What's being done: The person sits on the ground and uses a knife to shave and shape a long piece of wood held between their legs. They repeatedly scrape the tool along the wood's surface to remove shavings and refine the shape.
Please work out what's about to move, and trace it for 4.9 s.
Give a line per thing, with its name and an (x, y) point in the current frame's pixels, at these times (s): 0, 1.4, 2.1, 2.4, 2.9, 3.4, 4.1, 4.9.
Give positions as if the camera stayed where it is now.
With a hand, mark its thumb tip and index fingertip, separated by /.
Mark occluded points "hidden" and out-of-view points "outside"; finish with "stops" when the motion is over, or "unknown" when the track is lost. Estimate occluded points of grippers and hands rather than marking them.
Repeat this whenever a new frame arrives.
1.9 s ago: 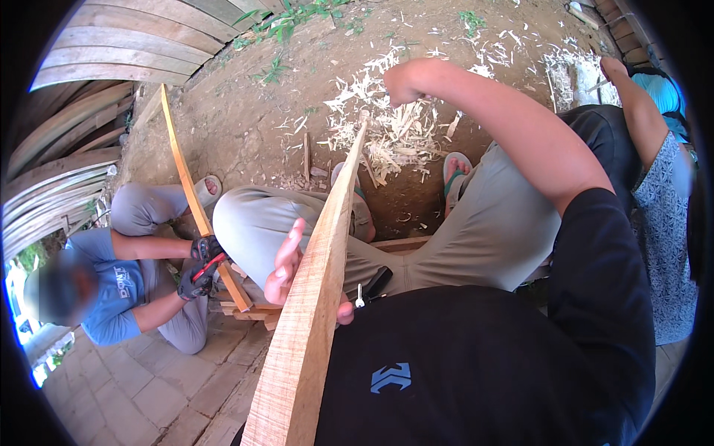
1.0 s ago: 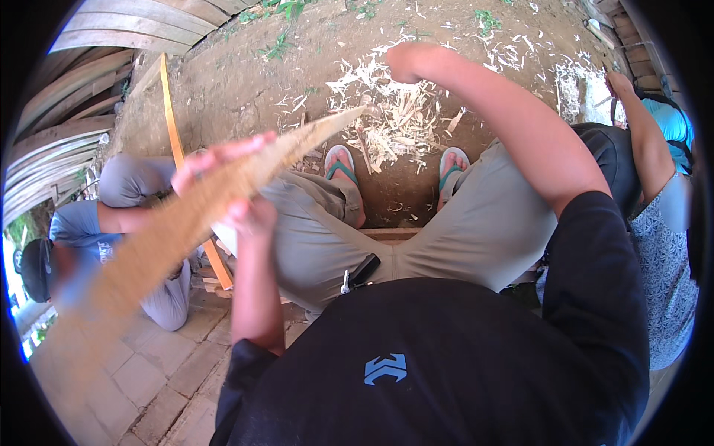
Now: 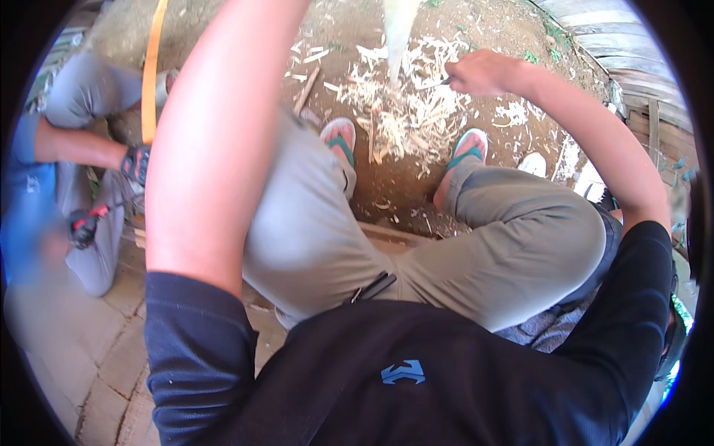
long tapered pale wood piece: (399, 22) outside outside outside outside outside outside outside
thin-bladed knife: (437, 84) (414, 27) (410, 42) (402, 35) (403, 35) (398, 42) (401, 25) (400, 27)
right hand: (456, 84)/(462, 76) (439, 23)/(434, 13) (431, 37)/(428, 28) (430, 33)/(425, 26) (428, 34)/(424, 27) (422, 35)/(418, 27) (438, 35)/(438, 33) (445, 36)/(440, 30)

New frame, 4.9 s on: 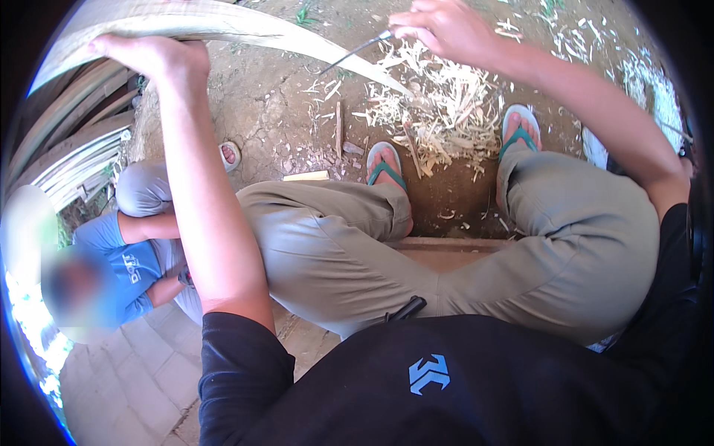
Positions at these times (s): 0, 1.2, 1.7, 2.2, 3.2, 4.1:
long tapered pale wood piece: (223, 21) (297, 38) (288, 38) (286, 34) (291, 37) (303, 38)
thin-bladed knife: (361, 48) (382, 46) (356, 46) (357, 47) (340, 34) (376, 49)
left hand: (96, 54)/outside (103, 22)/outside (103, 34)/outside (99, 31)/outside (100, 27)/outside (105, 26)/outside
right hand: (410, 31)/(404, 26) (421, 34)/(409, 28) (395, 24)/(384, 19) (393, 29)/(381, 21) (394, 26)/(383, 24) (417, 38)/(404, 28)

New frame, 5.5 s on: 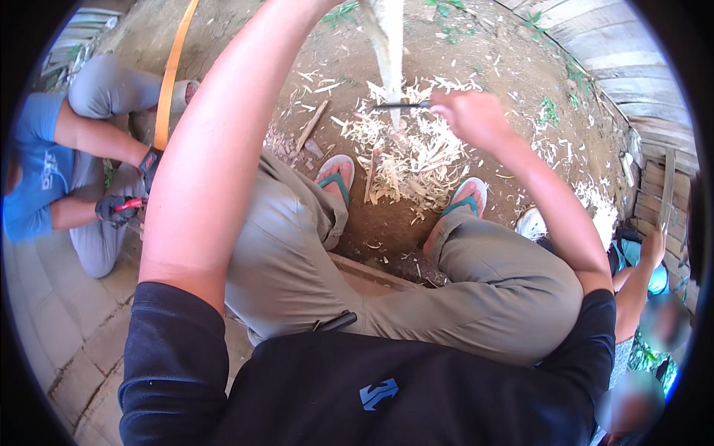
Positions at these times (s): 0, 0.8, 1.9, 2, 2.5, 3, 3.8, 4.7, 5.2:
thin-bladed knife: (406, 106) (395, 73) (407, 94) (408, 79) (410, 83) (402, 86) (403, 70) (407, 96) (394, 88)
right hand: (436, 109)/(441, 104) (438, 96)/(434, 84) (437, 101)/(431, 92) (439, 100)/(433, 90) (439, 95)/(432, 85) (438, 94)/(430, 83) (433, 87)/(423, 77) (440, 101)/(431, 91) (431, 96)/(421, 83)

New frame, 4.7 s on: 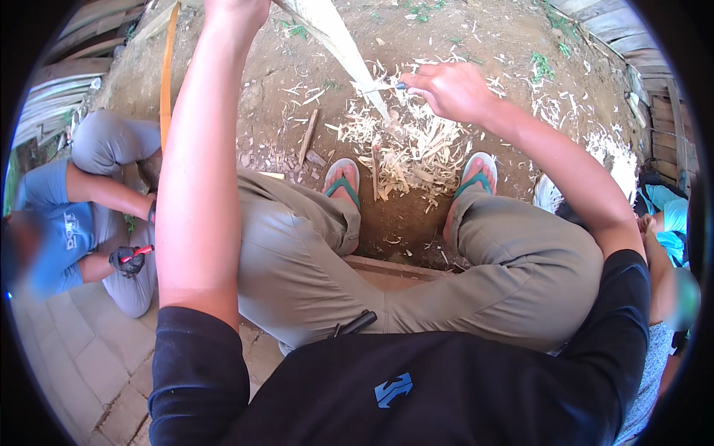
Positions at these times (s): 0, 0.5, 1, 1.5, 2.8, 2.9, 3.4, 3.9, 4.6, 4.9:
long tapered pale wood piece: (318, 20) (308, 21) (296, 7) outside outside outside outside outside outside outside
thin-bladed knife: (379, 88) (361, 84) (365, 85) (372, 83) (361, 63) (359, 84) (374, 74) (376, 92) (366, 68) (381, 80)
right hand: (413, 83)/(402, 75) (400, 82)/(387, 71) (404, 86)/(392, 78) (404, 80)/(391, 73) (399, 72)/(384, 63) (399, 77)/(387, 70) (413, 84)/(400, 73) (408, 89)/(397, 79) (416, 75)/(405, 63) (425, 81)/(415, 72)

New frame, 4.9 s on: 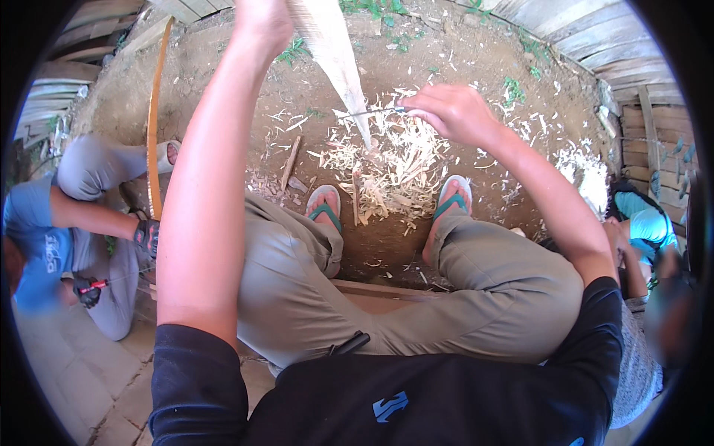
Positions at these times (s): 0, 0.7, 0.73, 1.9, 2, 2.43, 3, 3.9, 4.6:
long tapered pale wood piece: (324, 29) outside outside (337, 9) (336, 15) (344, 18) (342, 19) (350, 25) (345, 32)
thin-bladed knife: (376, 111) (383, 96) (383, 94) (360, 81) (354, 94) (361, 86) (372, 102) (369, 80) (356, 69)
right hand: (415, 114)/(407, 105) (422, 107)/(407, 98) (420, 107)/(406, 98) (408, 96)/(392, 87) (404, 103)/(391, 95) (402, 97)/(396, 92) (409, 108)/(400, 102) (412, 97)/(401, 92) (409, 82)/(399, 75)

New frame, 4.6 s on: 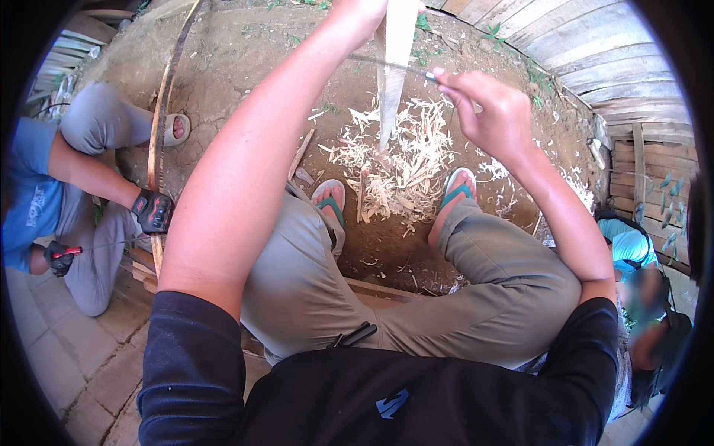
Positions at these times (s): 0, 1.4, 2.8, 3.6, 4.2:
long tapered pale wood piece: (397, 33) (399, 43) (399, 50) stops
thin-bladed knife: (402, 68) (403, 66) (402, 79) (400, 112) (407, 79)
right hand: (446, 88)/(439, 81) (449, 89)/(440, 80) (443, 95)/(435, 86) (439, 109)/(430, 103) (447, 101)/(437, 93)

